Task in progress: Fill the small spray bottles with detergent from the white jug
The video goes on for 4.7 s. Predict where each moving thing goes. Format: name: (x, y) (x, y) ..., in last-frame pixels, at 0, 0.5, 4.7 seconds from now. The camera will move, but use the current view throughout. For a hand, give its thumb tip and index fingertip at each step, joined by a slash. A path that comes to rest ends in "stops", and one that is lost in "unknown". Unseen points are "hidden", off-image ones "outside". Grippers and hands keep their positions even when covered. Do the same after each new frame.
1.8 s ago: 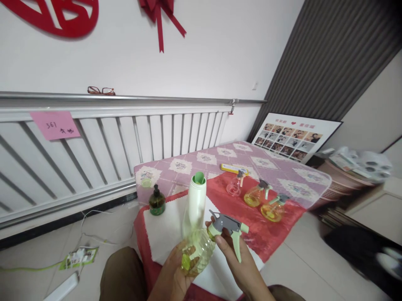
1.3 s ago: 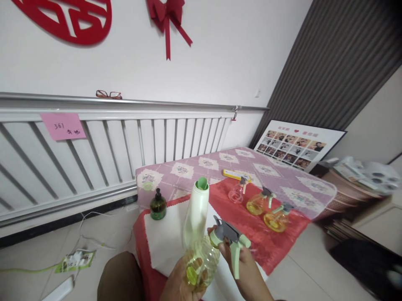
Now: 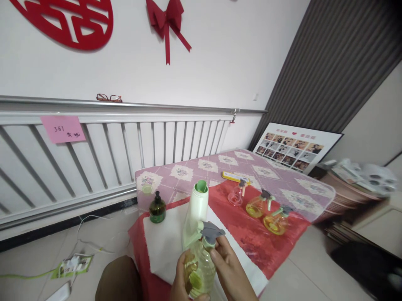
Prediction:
yellow spray bottle: (199, 269) (200, 270) (179, 205)
grey and green spray head: (211, 233) (213, 233) (179, 189)
yellow spray bottle: (275, 222) (275, 222) (234, 266)
grey and green spray head: (285, 211) (285, 211) (258, 243)
left hand: (209, 296)/(191, 248) (207, 294)/(190, 249) (233, 288)/(199, 244)
right hand: (210, 248)/(207, 244) (211, 248)/(205, 232) (227, 268)/(230, 244)

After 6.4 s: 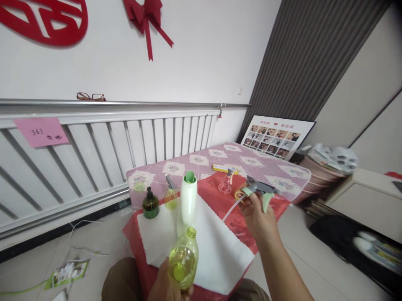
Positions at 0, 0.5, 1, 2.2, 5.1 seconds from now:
white detergent jug: (188, 203) (188, 203) (188, 203) (181, 212) (195, 223)
yellow spray bottle: (183, 261) (180, 255) (204, 251) (229, 200) (222, 185)
grey and green spray head: (259, 190) (206, 221) (207, 221) (207, 221) hidden
left hand: (170, 251)/(192, 272) (167, 253)/(183, 260) (194, 255)/(204, 241) (176, 223)/(173, 212) (214, 246)/(210, 238)
right hand: (250, 191)/(243, 186) (209, 220)/(211, 216) (202, 278)/(207, 230) (226, 212)/(230, 184) (233, 198)/(218, 171)

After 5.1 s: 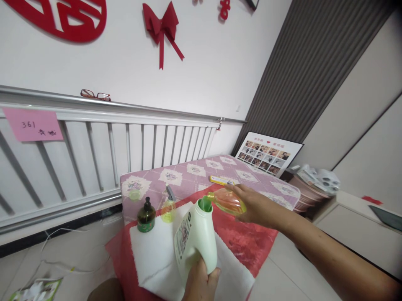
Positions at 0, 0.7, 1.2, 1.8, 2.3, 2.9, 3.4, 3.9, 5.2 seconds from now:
yellow spray bottle: (229, 201) (229, 200) (230, 200) (228, 199) (226, 199) (225, 199) (224, 198) (223, 198) (218, 198)
right hand: (239, 217)/(224, 186) (240, 213)/(224, 183) (241, 213)/(225, 183) (240, 212)/(222, 183) (240, 212)/(221, 184) (240, 211)/(218, 184) (240, 210)/(217, 183) (239, 209)/(216, 183) (241, 192)/(211, 182)

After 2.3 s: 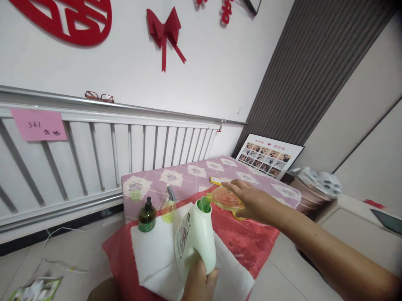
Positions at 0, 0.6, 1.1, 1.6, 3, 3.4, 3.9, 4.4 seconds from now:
yellow spray bottle: (226, 199) (225, 199) (224, 199) (223, 199) (218, 198) (215, 197) (214, 198) (222, 203)
right hand: (240, 212)/(221, 184) (240, 212)/(219, 184) (240, 211)/(218, 184) (239, 210)/(217, 184) (241, 193)/(212, 182) (225, 189)/(211, 186) (222, 190)/(210, 187) (232, 210)/(216, 189)

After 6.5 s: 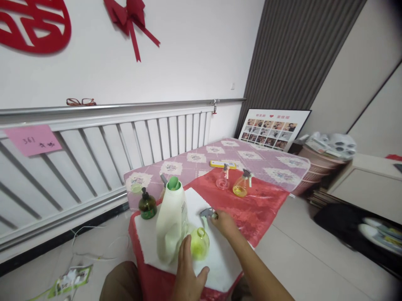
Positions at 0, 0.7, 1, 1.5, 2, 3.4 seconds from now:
yellow spray bottle: (199, 243) (201, 240) (199, 240) (200, 241) (202, 246) (207, 248)
grey and green spray head: (209, 214) (206, 192) (200, 199) (203, 223) (209, 225) (211, 223)
left hand: (199, 268)/(188, 238) (203, 253)/(192, 228) (202, 254)/(193, 227) (203, 251)/(196, 227) (205, 257)/(198, 230) (209, 263)/(198, 230)
right hand: (210, 214)/(211, 212) (210, 200)/(209, 196) (202, 207)/(202, 202) (203, 230)/(203, 231) (207, 234)/(208, 235) (208, 234)/(208, 228)

